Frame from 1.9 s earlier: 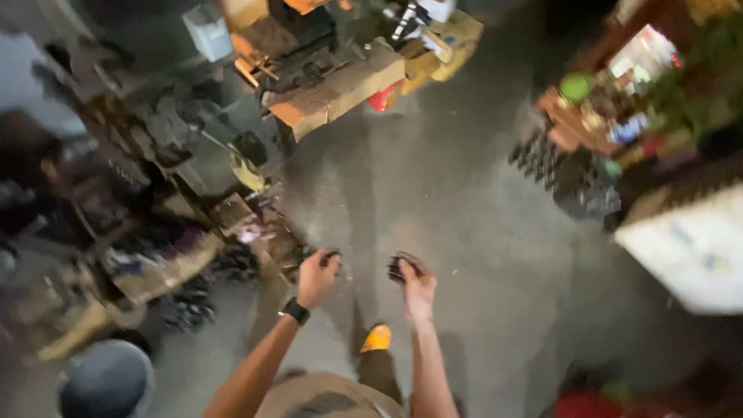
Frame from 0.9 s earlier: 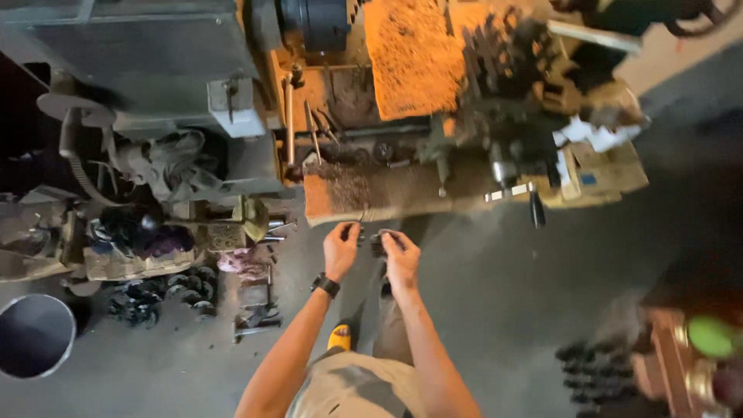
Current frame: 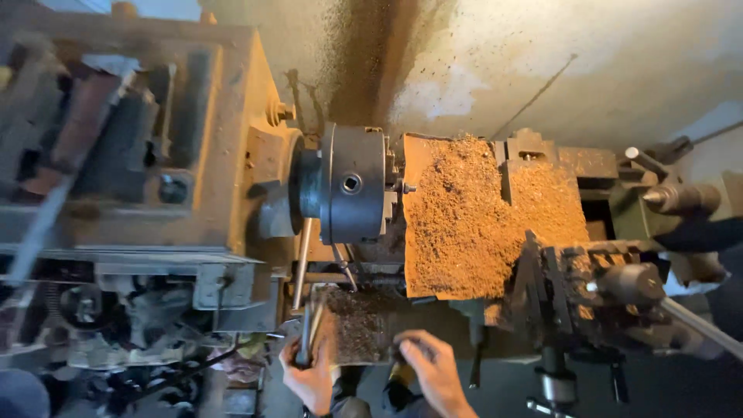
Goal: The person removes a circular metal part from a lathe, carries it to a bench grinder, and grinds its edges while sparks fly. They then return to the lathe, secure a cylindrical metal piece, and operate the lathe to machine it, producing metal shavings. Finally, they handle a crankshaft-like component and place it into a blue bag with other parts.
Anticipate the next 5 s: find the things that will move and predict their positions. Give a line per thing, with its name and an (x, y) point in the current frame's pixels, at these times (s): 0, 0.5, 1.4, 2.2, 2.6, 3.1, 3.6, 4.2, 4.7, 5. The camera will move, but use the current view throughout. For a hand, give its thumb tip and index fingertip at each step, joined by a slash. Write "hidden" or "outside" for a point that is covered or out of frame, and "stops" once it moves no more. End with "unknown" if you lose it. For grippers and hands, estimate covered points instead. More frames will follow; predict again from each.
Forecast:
long-handled lathe chuck key: (308, 329) (359, 173) (408, 100) (352, 162) (322, 195) (382, 137) (396, 97) (391, 94) (410, 101) (315, 329)
short cylindrical steel mandrel: (404, 188) (404, 188) (404, 188) (404, 188) (404, 188) (404, 188) (404, 188) (415, 195) (443, 233) (436, 277)
left hand: (320, 337)/(307, 337) (324, 193)/(301, 187) (378, 134)/(328, 109) (425, 45)/outside (390, 181)/(387, 128) (390, 168)/(348, 106) (365, 160)/(325, 131) (364, 158)/(324, 126) (370, 149)/(349, 153) (305, 372)/(306, 348)
right hand: (404, 347)/(399, 343) (433, 352)/(422, 340) (520, 37)/(520, 9) (271, 108)/(269, 93) (271, 299)/(284, 287) (466, 86)/(434, 78) (438, 191)/(427, 197) (399, 198)/(395, 201) (436, 232)/(432, 228) (432, 278)/(430, 269)

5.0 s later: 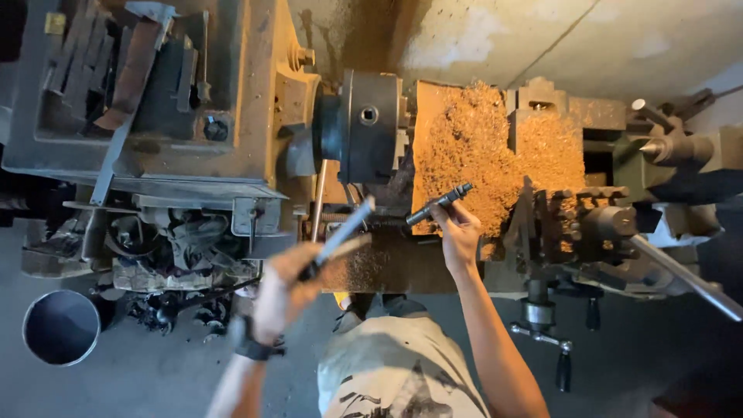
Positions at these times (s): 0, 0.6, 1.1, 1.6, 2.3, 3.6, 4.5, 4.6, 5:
long-handled lathe chuck key: (339, 238) (332, 194) (339, 205) stops
short cylindrical steel mandrel: (439, 204) (424, 241) (349, 173) (224, 13) (230, 57) stops
tool post T-wrench: (352, 197) (352, 197) (352, 197) (352, 197) (362, 218) (627, 163) (611, 166) (648, 168) (627, 192)
left hand: (331, 270)/(331, 253) (341, 209)/(334, 209) (330, 237)/(331, 224) (262, 225)/(263, 213) (346, 246)/(346, 240) (574, 182)/(594, 157) (536, 289)/(532, 274) (526, 281)/(522, 264) (586, 203)/(607, 166)
right hand: (435, 208)/(434, 201) (424, 256)/(424, 246) (351, 181)/(355, 182) (225, 41)/(245, 36) (363, 226)/(368, 220) (594, 175)/(607, 177) (582, 183)/(590, 172) (601, 183)/(612, 181) (593, 203)/(606, 185)

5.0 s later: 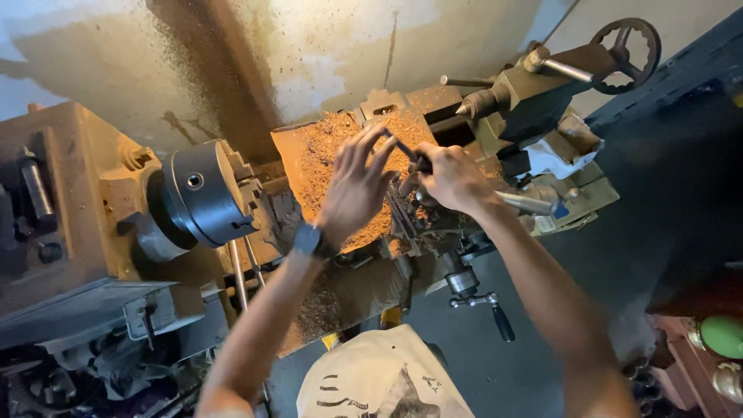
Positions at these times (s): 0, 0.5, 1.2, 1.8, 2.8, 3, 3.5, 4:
tool post T-wrench: (412, 157) (436, 148) (414, 145) (400, 124) (396, 142) stops
small lathe cutting tool: hidden hidden (378, 189) (337, 198) (271, 194) (105, 178) (11, 171) hidden
left hand: (395, 177)/(391, 143) (423, 215)/(411, 224) (368, 187)/(374, 181) (340, 202)/(317, 194) (279, 200)/(271, 190) (125, 181)/(112, 183) (70, 169)/(21, 172) (217, 35)/outside
right hand: (417, 173)/(420, 155) (452, 124)/(451, 109) (407, 164)/(413, 150) (388, 136)/(393, 140) (390, 156)/(402, 109) (336, 239)/(329, 207) (338, 246)/(327, 222) outside

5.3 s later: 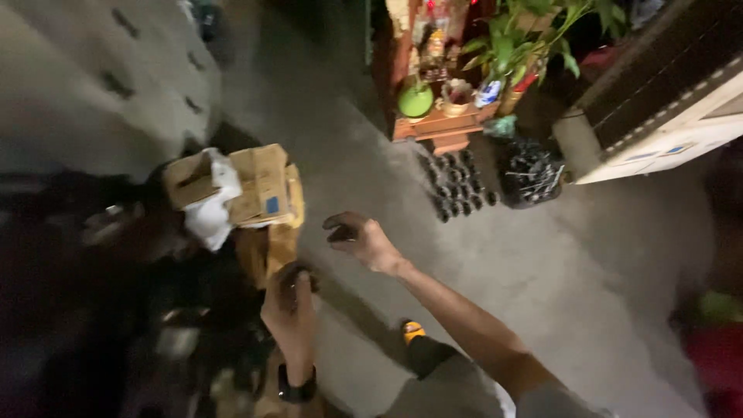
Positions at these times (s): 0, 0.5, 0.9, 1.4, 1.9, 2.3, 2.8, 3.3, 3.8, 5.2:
left hand: (302, 276)/(302, 271) (342, 76)/(342, 77) outside outside outside outside outside (385, 114)/(402, 117) (474, 263)/(483, 270) outside
right hand: (332, 245)/(327, 226) (366, 62)/(366, 60) outside outside outside outside outside (382, 139)/(410, 127) (423, 359)/(439, 349) outside

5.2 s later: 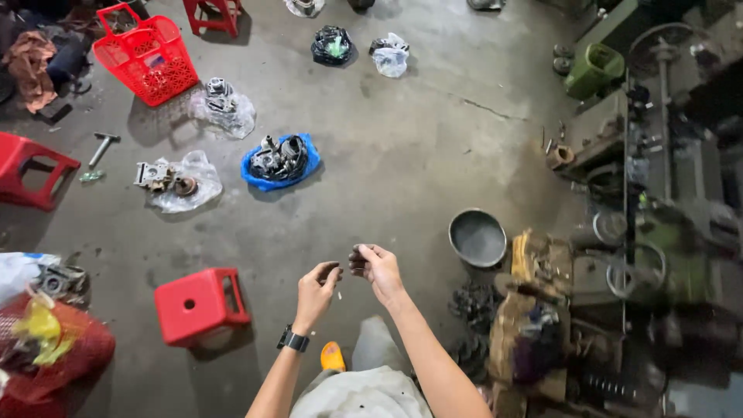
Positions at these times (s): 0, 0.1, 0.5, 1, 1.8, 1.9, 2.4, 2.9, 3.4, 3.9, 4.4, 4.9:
crankshaft with connecting rod: (290, 174) (290, 174) (290, 174) (290, 174) (298, 169) (298, 170) (298, 171) (299, 170) (304, 165) (296, 166) (305, 129) (340, 133)
left hand: (334, 270)/(336, 264) (332, 240)/(333, 235) (303, 190)/(304, 189) (292, 173)/(293, 172) (279, 170)/(277, 169) (280, 170)/(278, 169) (283, 170)/(281, 169) (282, 188)/(277, 178) (273, 192)/(273, 189) (281, 198)/(278, 186) (285, 174)/(282, 171) (339, 116)/(329, 123)
right hand: (362, 248)/(355, 250) (356, 218)/(350, 220) (319, 173)/(316, 178) (294, 171)/(294, 160) (297, 167)/(305, 163) (297, 168)/(306, 166) (297, 171)/(304, 164) (299, 172)/(306, 166) (302, 166)/(310, 162) (300, 163)/(302, 159) (309, 129)/(314, 131) (347, 139)/(351, 143)

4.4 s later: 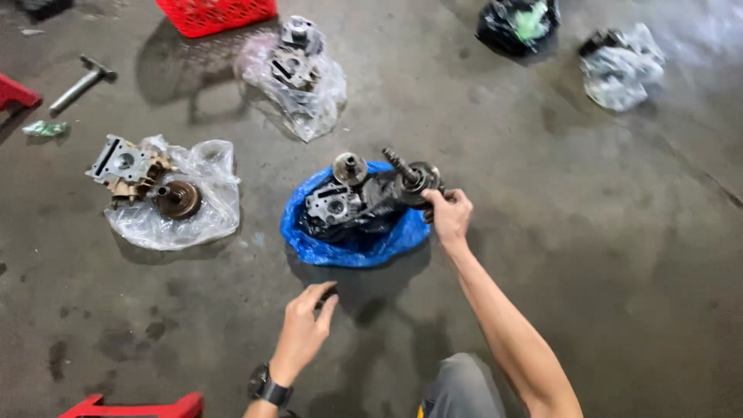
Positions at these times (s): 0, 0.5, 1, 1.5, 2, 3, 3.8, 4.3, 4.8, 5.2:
crankshaft with connecting rod: (418, 183) outside hidden hidden hidden hidden outside (416, 295) (417, 294) (423, 313)
black plastic bag: (366, 221) (366, 221) (366, 221) (366, 221) (366, 221) (366, 221) (366, 221) (366, 221) (372, 234) (372, 238)
left hand: (336, 301)/(334, 286) outside unknown
right hand: (428, 193)/(435, 198) outside unknown

